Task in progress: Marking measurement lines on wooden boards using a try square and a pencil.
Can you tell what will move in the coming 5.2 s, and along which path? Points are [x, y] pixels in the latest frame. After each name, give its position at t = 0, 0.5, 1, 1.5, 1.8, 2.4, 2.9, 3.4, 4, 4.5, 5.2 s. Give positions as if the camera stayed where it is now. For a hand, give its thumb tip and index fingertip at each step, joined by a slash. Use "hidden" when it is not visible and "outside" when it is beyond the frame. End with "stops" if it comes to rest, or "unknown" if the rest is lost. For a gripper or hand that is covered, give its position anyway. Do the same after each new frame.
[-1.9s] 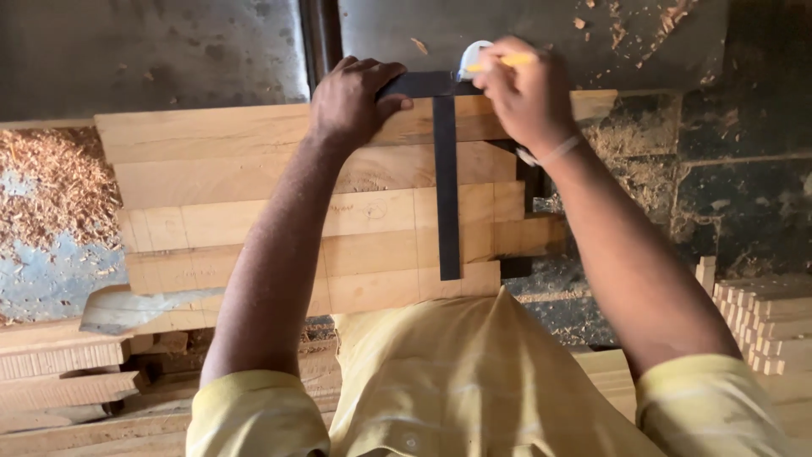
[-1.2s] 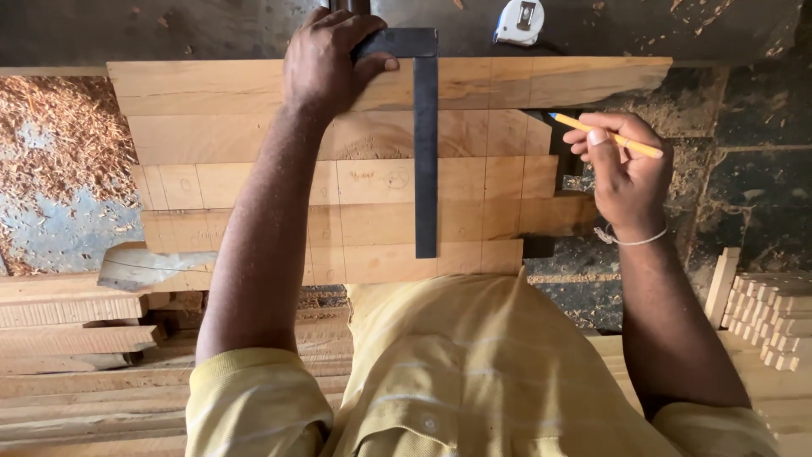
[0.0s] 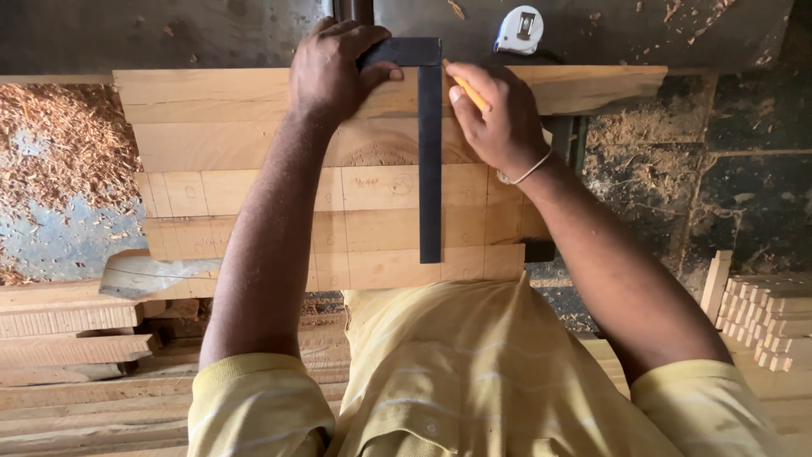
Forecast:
black metal try square: [430, 131] [431, 129] [415, 131] [254, 299] [223, 304] [179, 229] [279, 116] [286, 122] [291, 122] stops
yellow pencil: [467, 86] [476, 146] [532, 88] [504, 98] [511, 129] [520, 137] [553, 259] [514, 245] [488, 231] [482, 225] [463, 211]
left hand: [405, 79]/[383, 31] [406, 79]/[383, 29] [365, 85]/[340, 38] [194, 336]/[182, 330] [171, 348]/[143, 345] [81, 257]/[37, 243] [221, 54]/[207, 5] [242, 62]/[224, 15] [243, 64]/[231, 11] stops
right hand: [456, 90]/[452, 68] [456, 153]/[459, 153] [504, 76]/[500, 72] [479, 85]/[479, 85] [482, 127]/[482, 130] [488, 129]/[487, 127] [528, 241]/[533, 238] [491, 224]/[498, 218] [461, 212]/[470, 207] [455, 206]/[462, 201] [435, 188]/[442, 183]

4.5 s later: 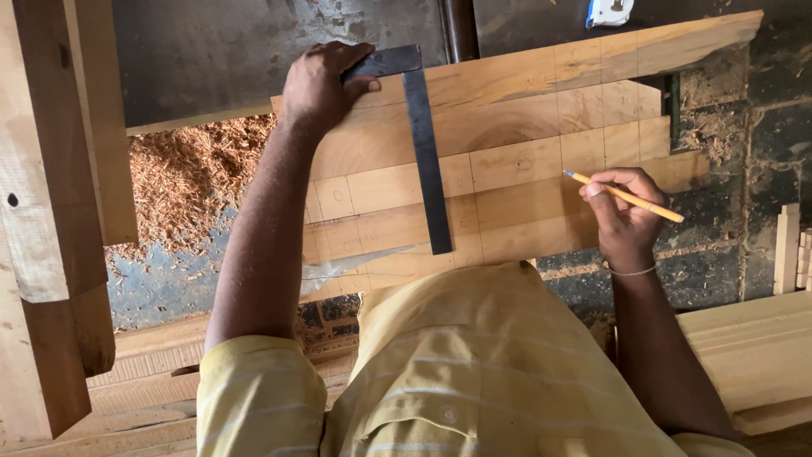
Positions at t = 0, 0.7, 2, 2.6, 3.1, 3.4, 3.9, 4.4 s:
black metal try square: [422, 133] [422, 132] [422, 139] [442, 128] [451, 127] stops
yellow pencil: [624, 196] [612, 184] [454, 97] [549, 95] [575, 122] [571, 124] [533, 102] [494, 152]
left hand: [382, 88]/[369, 44] [382, 89]/[369, 44] [382, 96]/[368, 53] [399, 83]/[386, 43] [411, 80]/[398, 40] stops
right hand: [592, 183]/[598, 178] [579, 169]/[584, 164] [435, 99]/[442, 121] [534, 84]/[526, 81] [564, 114]/[553, 109] [560, 116]/[548, 111] [513, 99]/[508, 89] [479, 152]/[473, 133]

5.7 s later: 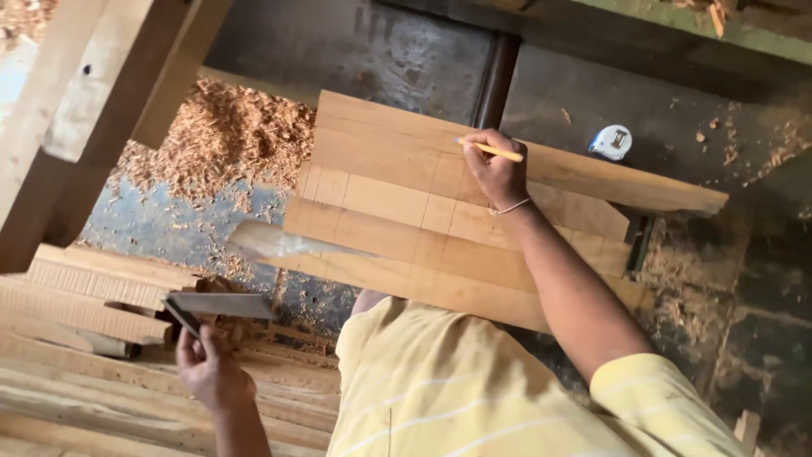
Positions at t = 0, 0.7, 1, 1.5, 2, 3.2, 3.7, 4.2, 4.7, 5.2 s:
black metal try square: [213, 305] [354, 288] [387, 245] [399, 261] [382, 271] hidden hidden [456, 212] [328, 286] [273, 374]
yellow pencil: [491, 150] [479, 159] [487, 276] [483, 279] [437, 263] hidden hidden hidden [411, 281] [397, 295]
smartphone with white paper: hidden hidden outside outside outside [226, 456] outside [276, 437] outside hidden
left hand: [205, 325]/[198, 314] [305, 331]/[282, 321] [358, 277]/[335, 261] [294, 385]/[280, 374] outside [248, 430]/outside [233, 433]/outside [280, 421]/[266, 455] [303, 408]/[246, 399] outside/[177, 421]
right hand: [473, 141]/[473, 142] [459, 161]/[458, 160] [462, 289]/[451, 252] [462, 293]/[451, 260] [424, 279]/[409, 252] unknown

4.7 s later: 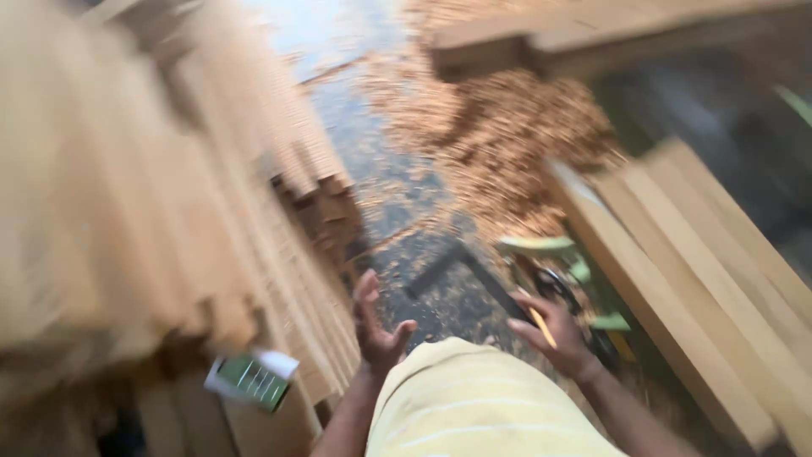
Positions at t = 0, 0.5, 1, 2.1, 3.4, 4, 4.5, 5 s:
black metal try square: [480, 273] [570, 270] [641, 195] [615, 252] [601, 265] [615, 251] [590, 249] [589, 256]
yellow pencil: [542, 326] [580, 318] [716, 316] [741, 206] [667, 203] [683, 195] [668, 197] [651, 203]
left hand: [414, 321]/[370, 278] [487, 288]/[502, 235] [746, 233]/[721, 232] [678, 259]/[678, 253] [675, 224]/[683, 229] [661, 217]/[668, 219] [672, 218]/[694, 223] [718, 245]/[705, 248]
right hand: [513, 326]/[512, 297] [568, 315]/[559, 283] [694, 301]/[734, 287] [710, 204]/[709, 203] [647, 211]/[646, 212] [660, 193]/[663, 192] [642, 198]/[644, 202] [627, 206]/[628, 208]

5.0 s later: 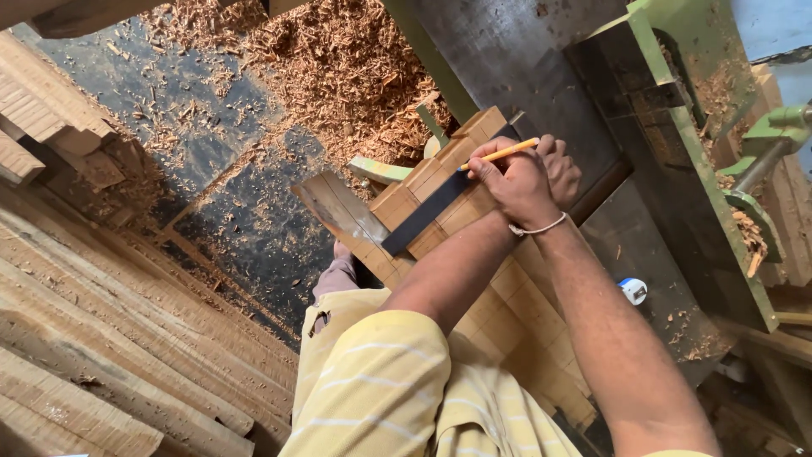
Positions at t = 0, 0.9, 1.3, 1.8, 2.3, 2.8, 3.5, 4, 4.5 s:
black metal try square: [444, 196] [442, 201] [444, 197] [464, 185] [450, 201] [441, 194] [439, 194] [441, 193] [447, 192]
yellow pencil: [500, 155] [490, 155] [491, 154] [547, 112] [515, 152] [500, 150] [489, 150] [486, 153] [499, 135]
left hand: [574, 175]/[561, 180] [570, 183]/[559, 182] [573, 178]/[560, 180] [530, 135]/[529, 138] [517, 160]/[540, 163] [517, 155]/[541, 156] [582, 171]/[580, 172] [580, 179]/[572, 172] [552, 162]/[558, 167]
right hand: [471, 162]/[473, 161] [462, 166]/[466, 164] [463, 164]/[467, 164] [526, 110]/[531, 108] [483, 153]/[487, 152] [469, 155]/[472, 156] [461, 160]/[463, 161] [460, 162]/[461, 160] [475, 147]/[476, 147]

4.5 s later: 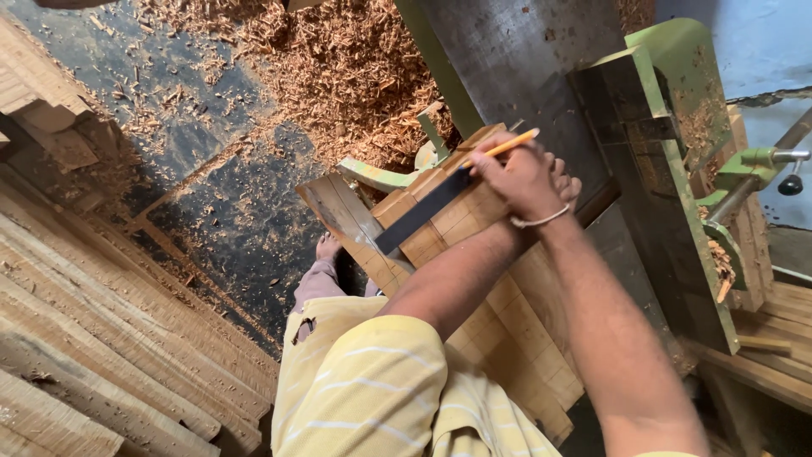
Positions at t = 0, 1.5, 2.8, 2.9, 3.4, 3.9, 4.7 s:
black metal try square: [439, 198] [486, 195] [213, 326] [219, 321] [221, 318] [254, 396] outside
yellow pencil: [500, 149] [708, 233] [557, 204] [552, 199] [623, 320] [647, 405] outside
left hand: [544, 178]/[550, 184] [585, 77]/[603, 68] [211, 253]/[205, 272] [218, 250]/[211, 268] [226, 232]/[220, 253] [277, 321]/[268, 340] outside
right hand: [475, 158]/[475, 158] [691, 202]/[701, 198] [538, 190]/[540, 189] [535, 188]/[537, 189] [611, 299]/[611, 298] [643, 391]/[641, 387] outside/[632, 456]

